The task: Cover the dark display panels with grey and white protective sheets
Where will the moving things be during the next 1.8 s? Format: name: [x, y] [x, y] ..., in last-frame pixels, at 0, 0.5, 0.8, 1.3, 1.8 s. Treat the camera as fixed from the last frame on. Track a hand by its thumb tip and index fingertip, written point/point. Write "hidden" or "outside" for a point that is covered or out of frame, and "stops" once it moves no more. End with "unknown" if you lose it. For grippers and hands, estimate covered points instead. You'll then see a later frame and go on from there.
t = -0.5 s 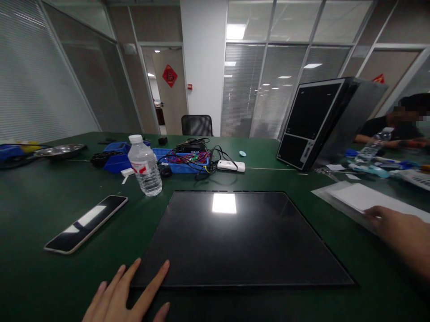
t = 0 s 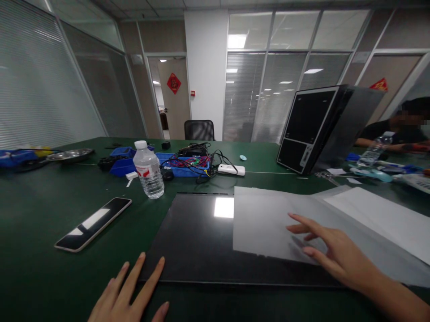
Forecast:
translucent grey sheet: [309, 228] [285, 226] [250, 233] [237, 239] [233, 237]
right hand: [303, 244]/[290, 215] [314, 235]/[305, 227] [294, 266]/[276, 238] [311, 239]/[299, 230] [303, 242]/[292, 229]

